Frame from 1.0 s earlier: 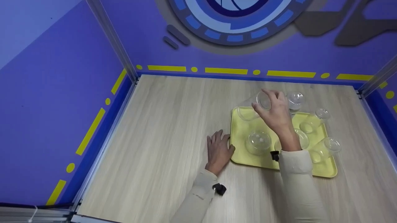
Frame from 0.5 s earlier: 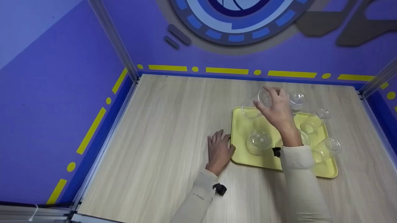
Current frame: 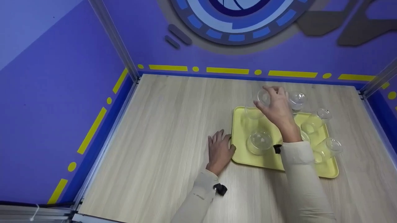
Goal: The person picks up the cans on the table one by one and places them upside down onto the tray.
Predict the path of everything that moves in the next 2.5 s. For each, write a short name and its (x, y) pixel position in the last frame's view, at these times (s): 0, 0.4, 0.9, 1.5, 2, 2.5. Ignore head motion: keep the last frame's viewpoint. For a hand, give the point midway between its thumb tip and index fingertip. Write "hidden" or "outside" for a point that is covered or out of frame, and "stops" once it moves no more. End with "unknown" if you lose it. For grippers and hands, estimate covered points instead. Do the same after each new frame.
right hand: (260, 97) (259, 97) (258, 98) (256, 103) (254, 104) (253, 106)

